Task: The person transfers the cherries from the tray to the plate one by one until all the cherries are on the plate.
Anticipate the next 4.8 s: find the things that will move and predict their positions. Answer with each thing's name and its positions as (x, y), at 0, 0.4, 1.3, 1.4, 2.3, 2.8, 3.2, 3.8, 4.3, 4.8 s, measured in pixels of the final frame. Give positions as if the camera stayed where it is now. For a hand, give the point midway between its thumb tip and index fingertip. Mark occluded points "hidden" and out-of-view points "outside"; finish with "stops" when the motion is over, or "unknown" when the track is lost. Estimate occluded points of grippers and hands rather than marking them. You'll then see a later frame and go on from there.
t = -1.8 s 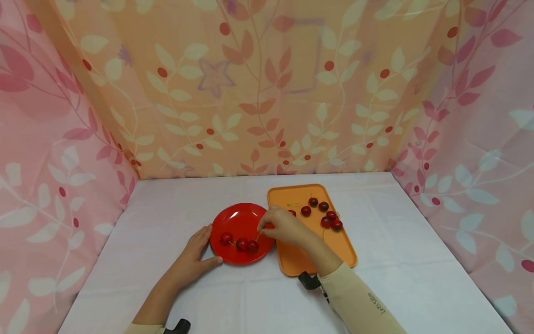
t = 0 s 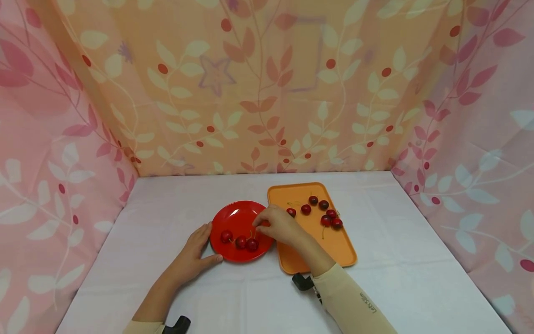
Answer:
right hand: (253, 230) (257, 226) (281, 225) (286, 227) (312, 232) (318, 232) (321, 235) stops

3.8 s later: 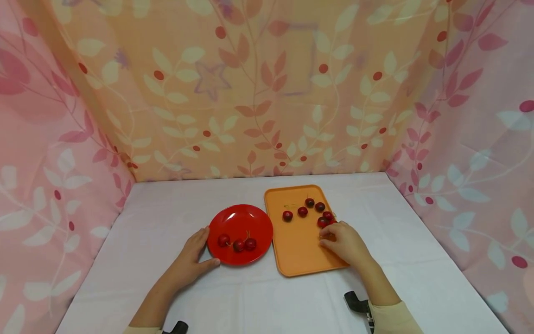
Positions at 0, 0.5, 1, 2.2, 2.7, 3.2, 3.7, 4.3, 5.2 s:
red cherry with stem: (322, 223) (322, 223) (321, 221) (310, 219) (307, 216) (295, 215) (280, 212) (260, 210) (249, 219)
right hand: (319, 242) (318, 241) (320, 239) (321, 233) (316, 228) (306, 226) (292, 222) (271, 218) (258, 226)

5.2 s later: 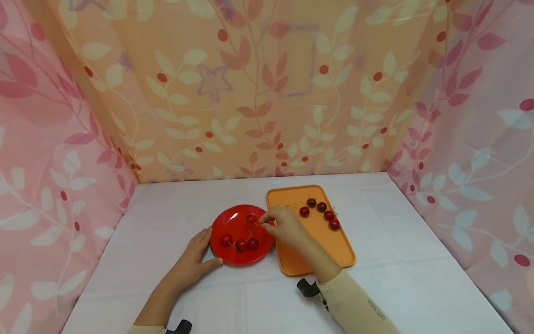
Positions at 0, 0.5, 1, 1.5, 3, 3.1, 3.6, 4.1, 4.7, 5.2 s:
right hand: (260, 225) (259, 231) (260, 233) (260, 238) (266, 233) (269, 228) (285, 209) (290, 205) (288, 206) (288, 209)

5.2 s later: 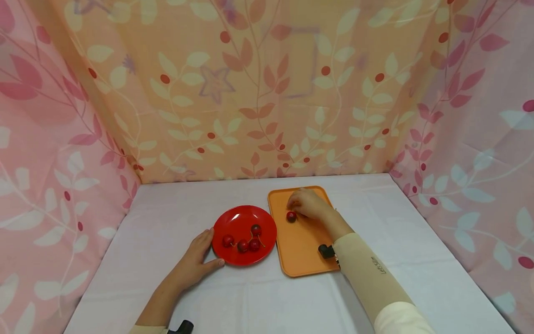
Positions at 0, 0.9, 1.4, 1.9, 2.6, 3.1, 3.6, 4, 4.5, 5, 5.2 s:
dark red cherry with stem: (291, 217) (284, 214) (283, 213) (281, 210) (274, 210) (265, 209) (254, 213) (244, 218) (239, 228) (238, 236) (237, 237)
right hand: (290, 210) (290, 207) (291, 206) (289, 205) (281, 204) (272, 202) (260, 205) (251, 212) (245, 222) (243, 228) (243, 230)

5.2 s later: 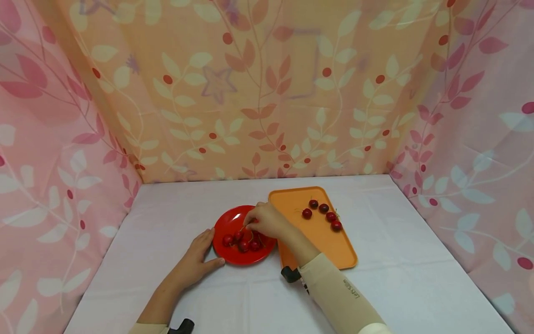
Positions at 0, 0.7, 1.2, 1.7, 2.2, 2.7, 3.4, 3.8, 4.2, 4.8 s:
right hand: (243, 229) (244, 231) (245, 230) (247, 228) (253, 228) (267, 224) (298, 218) (307, 217) (320, 214) (336, 206)

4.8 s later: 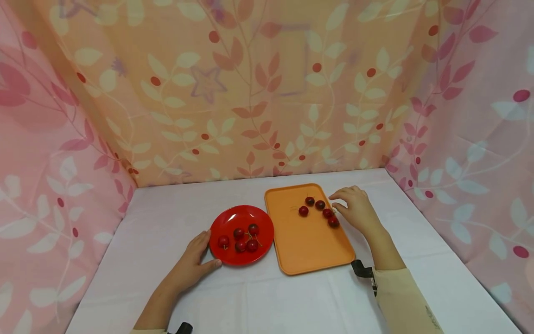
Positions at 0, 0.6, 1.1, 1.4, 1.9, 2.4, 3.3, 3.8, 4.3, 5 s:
red cherry with stem: (333, 222) (333, 222) (334, 225) (330, 227) (325, 228) (322, 224) (310, 221) (293, 216) (276, 210) (248, 212)
right hand: (332, 202) (334, 205) (335, 210) (335, 213) (333, 213) (330, 211) (319, 208) (305, 203) (288, 196) (259, 198)

